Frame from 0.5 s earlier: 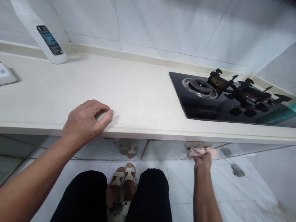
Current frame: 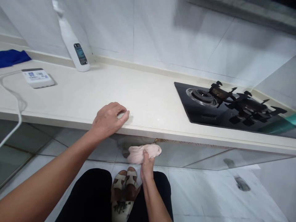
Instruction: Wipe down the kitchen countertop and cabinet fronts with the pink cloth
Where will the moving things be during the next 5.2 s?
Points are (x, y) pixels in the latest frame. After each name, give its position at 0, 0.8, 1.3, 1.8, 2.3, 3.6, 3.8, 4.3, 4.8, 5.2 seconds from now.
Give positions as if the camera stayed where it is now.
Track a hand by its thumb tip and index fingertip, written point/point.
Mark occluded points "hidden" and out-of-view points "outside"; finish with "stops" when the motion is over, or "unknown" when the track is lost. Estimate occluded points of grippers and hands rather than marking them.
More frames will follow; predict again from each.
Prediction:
pink cloth: (144, 153) (160, 145) (231, 154) (205, 152) (179, 150) (175, 127) (130, 129) (150, 107) (135, 128) (208, 137)
right hand: (147, 151)/(152, 146) (151, 149)/(151, 145) (222, 156)/(227, 157) unknown

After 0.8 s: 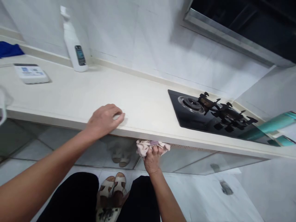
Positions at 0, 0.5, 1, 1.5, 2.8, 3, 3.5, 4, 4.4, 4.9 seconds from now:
pink cloth: (152, 147) (215, 158) (193, 156) (169, 153) (167, 130) (125, 130) (145, 111) (129, 129) (195, 141) (130, 132)
right hand: (143, 152)/(143, 148) (208, 159)/(212, 160) unknown

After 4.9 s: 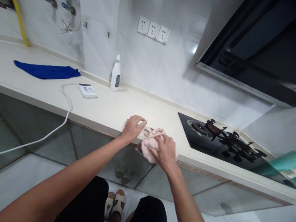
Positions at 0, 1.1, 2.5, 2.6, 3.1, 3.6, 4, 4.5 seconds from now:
pink cloth: (151, 144) (150, 142) (164, 148) (161, 146) (95, 121) (83, 117) (132, 135) (170, 151)
left hand: (144, 122)/(144, 123) (154, 153)/(158, 141) (169, 154)/(175, 150) (162, 153)/(170, 149) (94, 127)/(96, 118) (91, 125)/(90, 113) (135, 137)/(140, 132) (168, 154)/(174, 148)
right hand: (151, 147)/(155, 139) (172, 142)/(171, 137) (176, 138)/(172, 138) (176, 139)/(172, 139) (175, 140)/(173, 140) (176, 137)/(171, 141) (180, 134)/(173, 139) (184, 134)/(174, 139)

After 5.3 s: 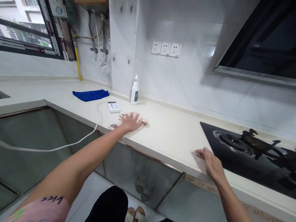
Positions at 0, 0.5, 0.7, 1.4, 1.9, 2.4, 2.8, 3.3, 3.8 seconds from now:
pink cloth: (129, 123) (185, 153) (177, 161) (121, 128) (175, 160) (152, 144) (168, 152) (242, 184) (273, 176)
left hand: (144, 122)/(138, 115) (196, 160)/(192, 150) (176, 167)/(181, 157) (127, 124)/(127, 120) (188, 167)/(188, 150) (143, 128)/(144, 127) (142, 128)/(141, 128) stops
right hand: (204, 148)/(196, 153) (217, 148)/(205, 150) (213, 148)/(202, 152) (204, 149)/(197, 151) (207, 150)/(200, 149) (147, 155)/(150, 139) (169, 162)/(167, 154) (258, 207)/(248, 195) (265, 170)/(275, 171)

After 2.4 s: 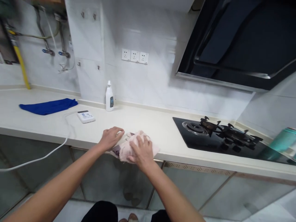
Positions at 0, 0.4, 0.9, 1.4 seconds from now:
pink cloth: (134, 146) (150, 149) (203, 157) (218, 146)
right hand: (131, 158)/(132, 142) (152, 158)/(148, 151) (213, 169)/(206, 163) (214, 143)/(219, 142)

